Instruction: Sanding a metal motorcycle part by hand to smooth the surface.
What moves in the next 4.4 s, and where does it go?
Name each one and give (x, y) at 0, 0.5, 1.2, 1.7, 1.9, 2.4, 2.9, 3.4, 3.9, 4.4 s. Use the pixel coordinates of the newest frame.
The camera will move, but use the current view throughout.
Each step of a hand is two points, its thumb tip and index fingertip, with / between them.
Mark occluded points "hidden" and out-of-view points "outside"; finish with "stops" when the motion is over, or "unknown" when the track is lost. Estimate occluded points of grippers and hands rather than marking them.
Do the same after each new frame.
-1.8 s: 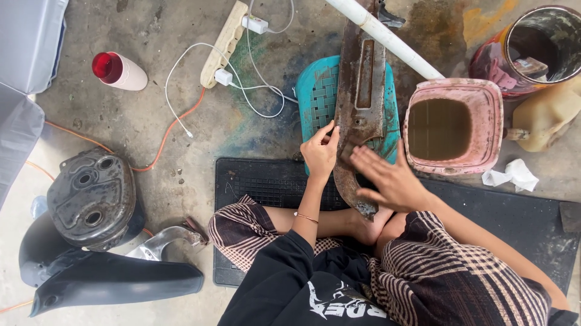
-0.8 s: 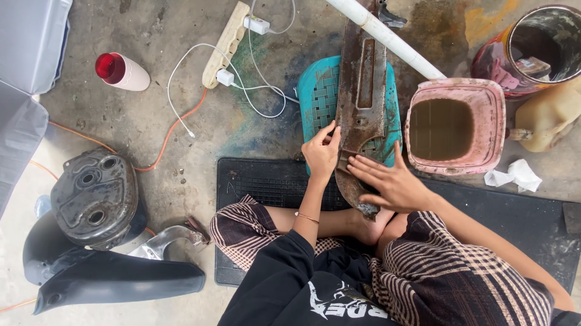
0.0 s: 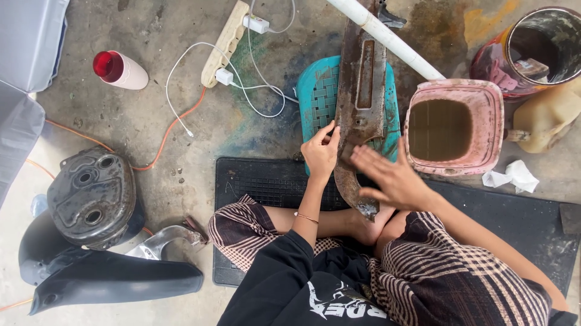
small brown sandpaper piece: (350, 153) (349, 151) (360, 136) (361, 134) (360, 136) (353, 149) (347, 158) (344, 159) (349, 151) (350, 148)
right hand: (356, 193)/(351, 156) (356, 192)/(350, 155) (365, 170)/(360, 140) (365, 167)/(360, 139) (359, 174)/(359, 140) (359, 184)/(354, 152) (354, 196)/(346, 163) (349, 200)/(342, 165) (350, 195)/(346, 157) (351, 189)/(349, 150)

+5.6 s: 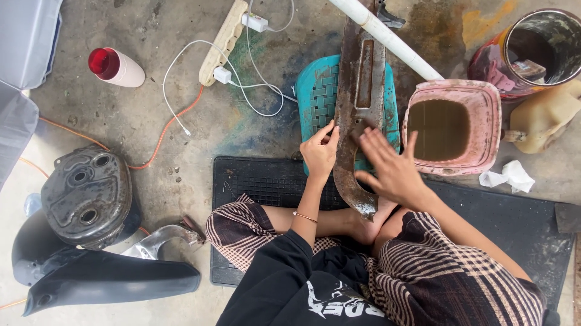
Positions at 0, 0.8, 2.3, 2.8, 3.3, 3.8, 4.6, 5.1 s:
small brown sandpaper piece: (361, 130) (369, 120) (371, 121) (360, 133) (349, 147) (345, 154) (367, 126) (358, 135)
right hand: (352, 174)/(360, 136) (361, 160)/(368, 125) (355, 165)/(368, 128) (350, 177)/(359, 138) (344, 191)/(347, 151) (341, 202)/(343, 161) (354, 170)/(366, 132) (349, 180)/(357, 141)

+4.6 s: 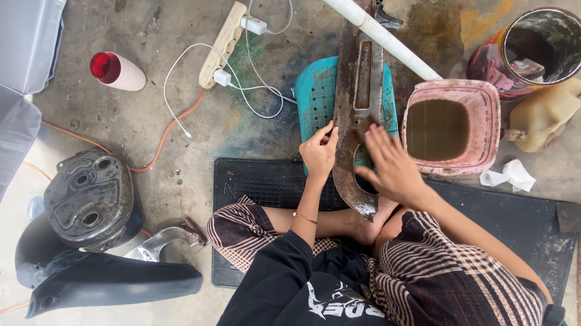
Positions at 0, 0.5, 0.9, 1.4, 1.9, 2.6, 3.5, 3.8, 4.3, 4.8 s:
small brown sandpaper piece: (367, 127) (357, 136) (367, 127) (358, 137) (351, 144) (363, 131) (365, 129) (348, 152) (357, 140) (372, 123)
right hand: (354, 171)/(365, 133) (349, 180)/(356, 141) (354, 170)/(365, 133) (350, 181)/(357, 141) (344, 188)/(350, 149) (354, 172)/(362, 136) (357, 169)/(363, 135) (346, 195)/(344, 158) (353, 179)/(357, 144) (362, 163)/(370, 129)

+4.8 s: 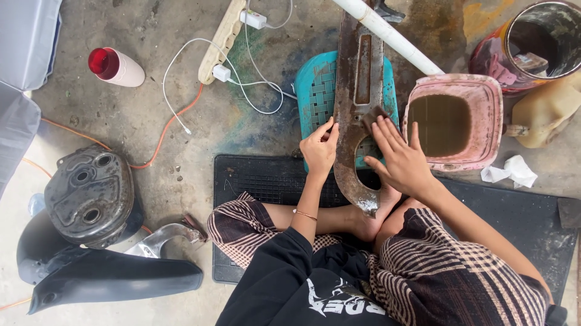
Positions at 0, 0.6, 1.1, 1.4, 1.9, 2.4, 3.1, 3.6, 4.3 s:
small brown sandpaper piece: (374, 119) (368, 124) (348, 147) (375, 119) (377, 118) (372, 120) (360, 129) (375, 116) (360, 128)
right hand: (364, 160)/(372, 125) (356, 167)/(365, 130) (346, 190)/(345, 151) (360, 162)/(371, 126) (361, 160)/(374, 124) (358, 162)/(369, 126) (350, 172)/(359, 135) (362, 157)/(372, 122) (350, 171)/(359, 134)

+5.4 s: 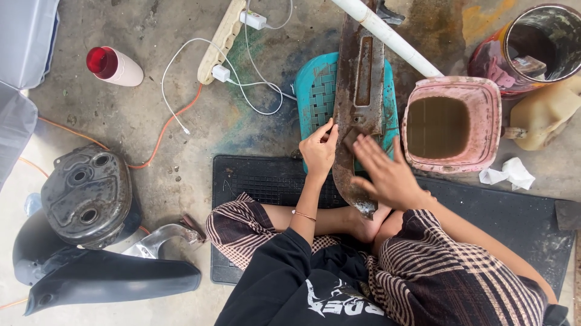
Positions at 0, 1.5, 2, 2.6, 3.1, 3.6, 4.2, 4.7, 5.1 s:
small brown sandpaper piece: (353, 139) (370, 123) (369, 125) (357, 134) (346, 145) (370, 123) (365, 130) (344, 151) (360, 131)
right hand: (347, 181)/(352, 143) (361, 160)/(367, 128) (358, 164)/(366, 131) (351, 173)/(355, 138) (339, 185)/(341, 150) (359, 160)/(366, 128) (355, 169)/(362, 135) (341, 193)/(341, 156) (352, 172)/(359, 137)

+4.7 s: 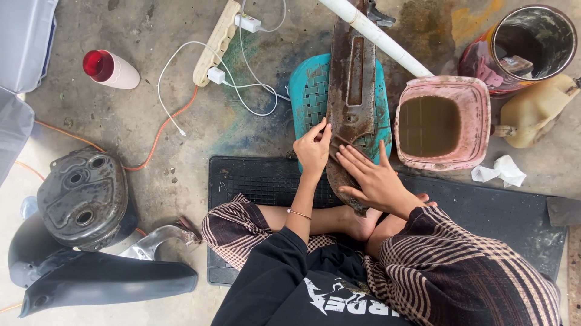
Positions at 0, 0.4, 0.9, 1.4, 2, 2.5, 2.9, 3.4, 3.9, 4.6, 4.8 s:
small brown sandpaper piece: (339, 148) (354, 128) (359, 123) (339, 145) (341, 141) (343, 143) (356, 122) (367, 109) (365, 112) (350, 132) (342, 146)
right hand: (336, 190)/(336, 153) (346, 169)/(353, 134) (352, 161)/(357, 128) (339, 186)/(336, 150) (336, 183)/(338, 146) (335, 188)/(340, 150) (344, 164)/(355, 128) (349, 149)/(363, 115) (348, 153)/(361, 118) (338, 176)/(348, 138) (335, 191)/(341, 152)

